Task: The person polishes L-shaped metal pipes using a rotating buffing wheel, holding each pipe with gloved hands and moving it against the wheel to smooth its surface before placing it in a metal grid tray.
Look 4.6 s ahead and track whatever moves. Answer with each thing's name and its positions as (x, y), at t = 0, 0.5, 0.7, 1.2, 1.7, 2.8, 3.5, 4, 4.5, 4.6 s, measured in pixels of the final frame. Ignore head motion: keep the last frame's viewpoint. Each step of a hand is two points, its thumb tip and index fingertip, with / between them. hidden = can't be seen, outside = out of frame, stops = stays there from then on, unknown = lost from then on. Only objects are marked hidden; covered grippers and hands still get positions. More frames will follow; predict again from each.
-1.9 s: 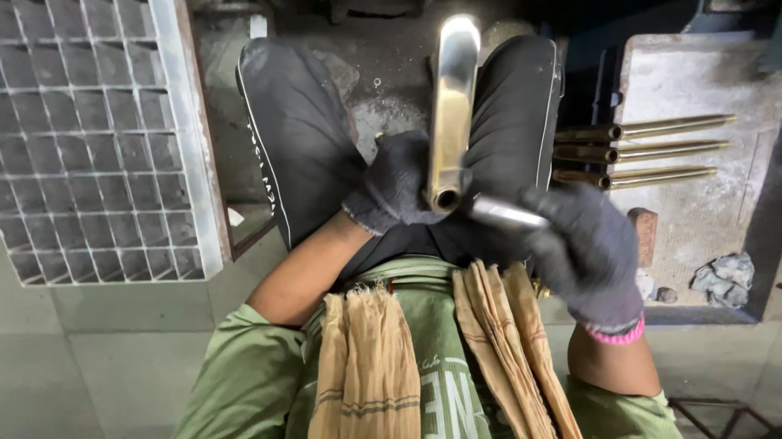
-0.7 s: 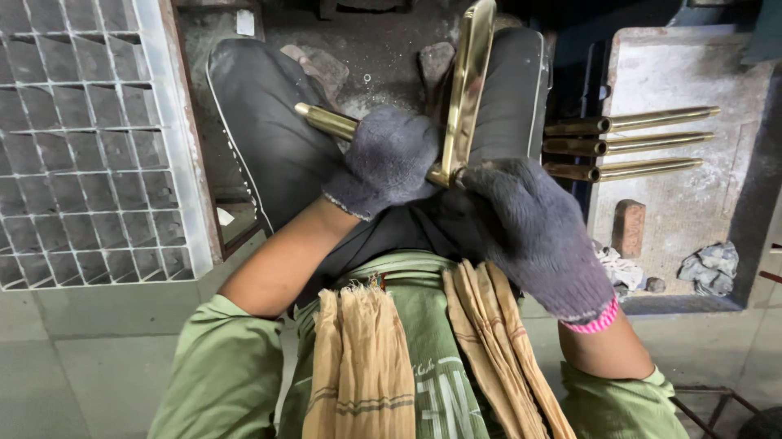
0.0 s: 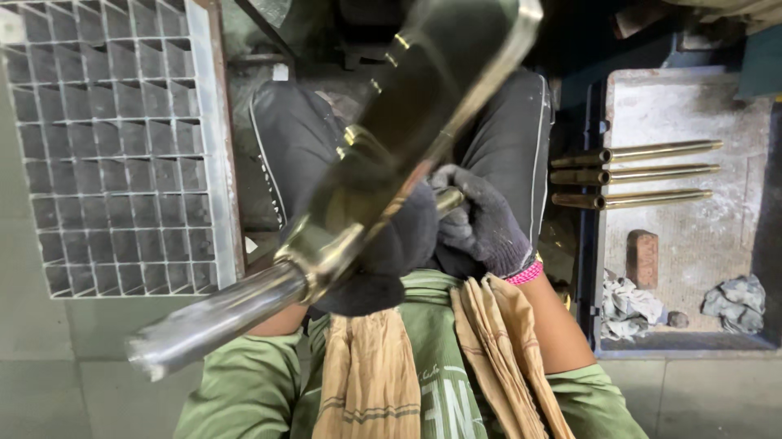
L-shaped brass pipe: (391, 165) (424, 129) (390, 78) (433, 32) (395, 31) (439, 24) (439, 34) (447, 23) (400, 57) (400, 50)
short steel rod: (217, 320) (279, 111) (294, 72) (353, 31) hidden (354, 30) (356, 41) (363, 30) (320, 69) (320, 58)
left hand: (424, 227)/(413, 190) (259, 86)/(271, 99) (285, 44)/(290, 60) (345, 7)/(348, 27) (307, 19)/(312, 34) (344, 8)/(342, 25) (350, 24)/(347, 34) (357, 16)/(353, 22) (314, 56)/(315, 62) (314, 51)/(309, 51)
right hand: (471, 185)/(451, 196) (560, 117)/(541, 126) (539, 74)/(533, 73) (547, 11)/(544, 26) outside/(503, 9) outside/(541, 15) (544, 16)/(550, 19) outside/(558, 7) (506, 30)/(500, 38) (516, 14)/(503, 27)

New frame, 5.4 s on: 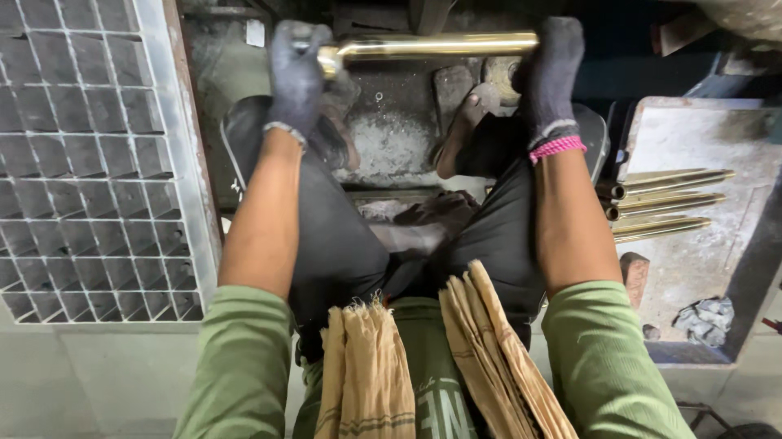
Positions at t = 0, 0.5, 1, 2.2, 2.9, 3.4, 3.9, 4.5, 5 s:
L-shaped brass pipe: (422, 46) (322, 56) (441, 50) (455, 52) (352, 47) (455, 47) (336, 50) (487, 53) (331, 42)
short steel rod: (301, 45) (324, 45) (348, 45) (362, 48) (256, 59) (362, 44) (238, 66) (394, 43) (232, 59)
left hand: (324, 28)/(315, 30) (222, 73)/(207, 56) (339, 22)/(329, 28) (358, 21)/(346, 31) (243, 33)/(227, 27) (358, 21)/(349, 32) (225, 42)/(220, 52) (392, 16)/(388, 23) (219, 37)/(214, 45)
right hand: (537, 55)/(541, 33) (456, 12)/(447, 28) (569, 33)/(563, 49) (569, 58)/(569, 50) (482, 27)/(471, 19) (587, 18)/(574, 30) (472, 3)/(452, 14) (620, 33)/(597, 56) (470, 1)/(455, 22)

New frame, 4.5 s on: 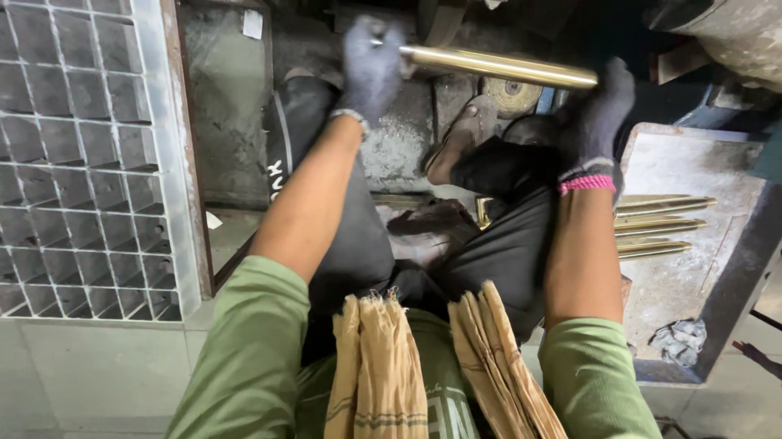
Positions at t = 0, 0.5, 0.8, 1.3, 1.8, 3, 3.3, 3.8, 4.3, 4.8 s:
L-shaped brass pipe: (491, 66) (339, 44) (444, 50) (411, 50) (405, 44) (494, 44) (456, 45) (386, 42) (482, 43) (354, 32)
short steel rod: (401, 50) (239, 54) (350, 40) (316, 50) (311, 40) (404, 32) (363, 38) (290, 40) (390, 32) (253, 41)
left hand: (401, 24)/(396, 30) (228, 31)/(222, 39) (344, 15)/(336, 23) (306, 23)/(299, 32) (299, 12)/(296, 22) outside/(392, 15) (354, 6)/(347, 17) (276, 10)/(274, 21) (384, 9)/(380, 20) (239, 15)/(243, 28)
right hand: (618, 57)/(596, 77) (478, 15)/(462, 34) (567, 43)/(564, 55) (536, 22)/(529, 37) (529, 23)/(519, 35) (618, 45)/(608, 55) (577, 26)/(567, 47) (503, 50)/(504, 28) (602, 27)/(587, 55) (495, 5)/(471, 28)

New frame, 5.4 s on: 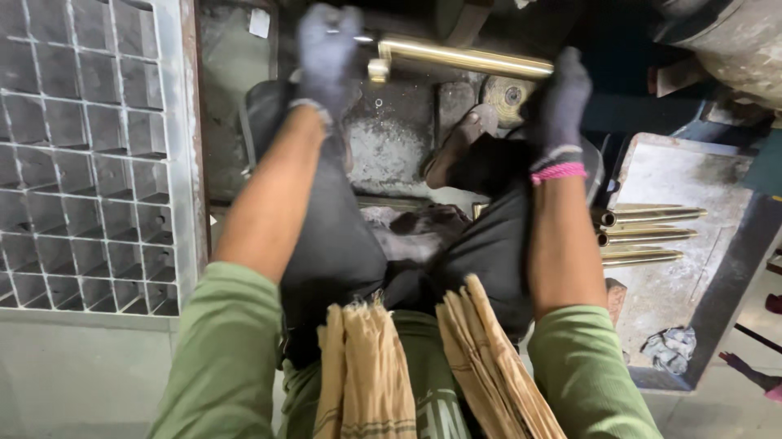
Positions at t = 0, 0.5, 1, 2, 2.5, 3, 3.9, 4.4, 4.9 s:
L-shaped brass pipe: (455, 57) (382, 47) (464, 64) (488, 61) (355, 47) (490, 60) (483, 61) (403, 47) (429, 54)
short steel rod: (362, 39) (368, 42) (375, 46) (395, 43) (256, 49) (400, 44) (392, 48) (285, 39) (327, 40)
left hand: (354, 11)/(348, 19) (275, 14)/(258, 13) (374, 17)/(368, 26) (388, 22)/(382, 24) (246, 22)/(239, 28) (394, 21)/(383, 33) (389, 18)/(382, 29) (298, 13)/(290, 19) (324, 2)/(319, 6)
right hand: (573, 46)/(557, 77) (523, 38)/(503, 47) (580, 61)/(562, 80) (607, 61)/(594, 87) (502, 19)/(472, 39) (605, 63)/(593, 74) (606, 55)/(593, 64) (533, 29)/(523, 37) (553, 45)/(538, 47)

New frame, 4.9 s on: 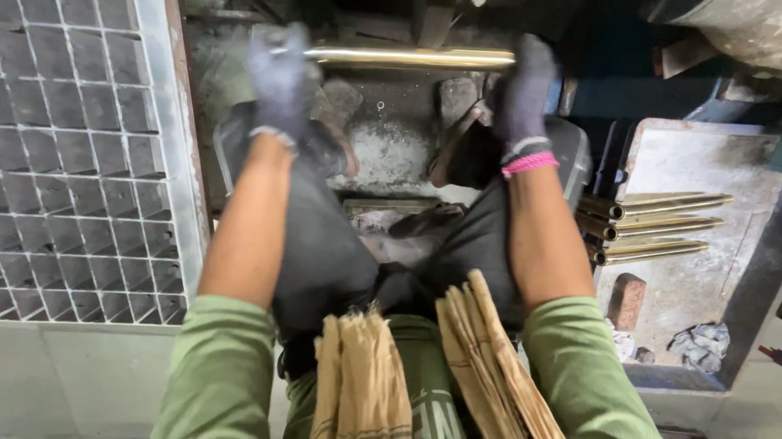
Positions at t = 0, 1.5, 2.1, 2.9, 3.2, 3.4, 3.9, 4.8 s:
L-shaped brass pipe: (406, 57) (408, 52) (500, 61) (490, 57) (425, 49) (344, 46) (486, 61) (471, 49)
short steel rod: (305, 54) (309, 51) (417, 44) (401, 40) (329, 37) hidden hidden (377, 39)
left hand: (299, 18)/(294, 22) (302, 32)/(282, 17) (409, 19)/(401, 25) (399, 13)/(393, 24) (319, 14)/(314, 24) (232, 23)/(223, 31) (391, 23)/(385, 29) (368, 17)/(359, 28)
right hand: (530, 37)/(516, 40) (532, 34)/(516, 32) (612, 63)/(606, 72) (599, 50)/(595, 62) (544, 29)/(532, 45) (485, 23)/(466, 45) (602, 56)/(589, 73) (595, 38)/(582, 49)

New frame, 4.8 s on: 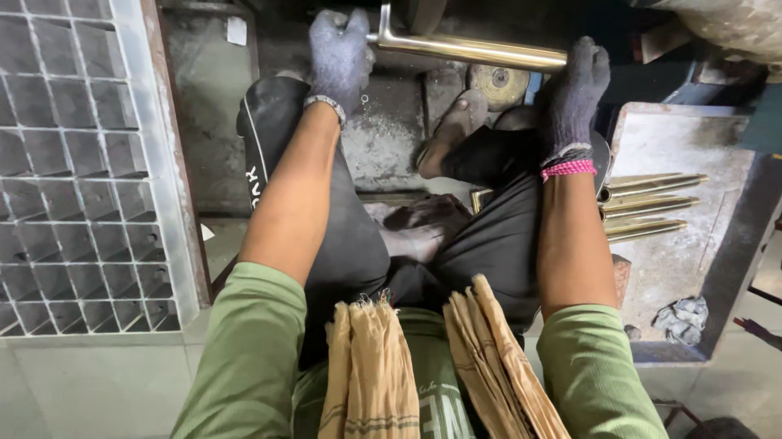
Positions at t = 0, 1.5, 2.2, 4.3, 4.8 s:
L-shaped brass pipe: (464, 50) (461, 56) (360, 46) (559, 240) (495, 211)
short steel rod: (370, 38) (366, 46) (259, 47) hidden hidden
left hand: (361, 16)/(352, 27) (360, 19)/(349, 26) (247, 14)/(238, 31) unknown
right hand: (588, 42)/(574, 53) (556, 70)/(560, 56) (478, 29)/(478, 18) (482, 415)/(499, 396) (473, 375)/(464, 360)

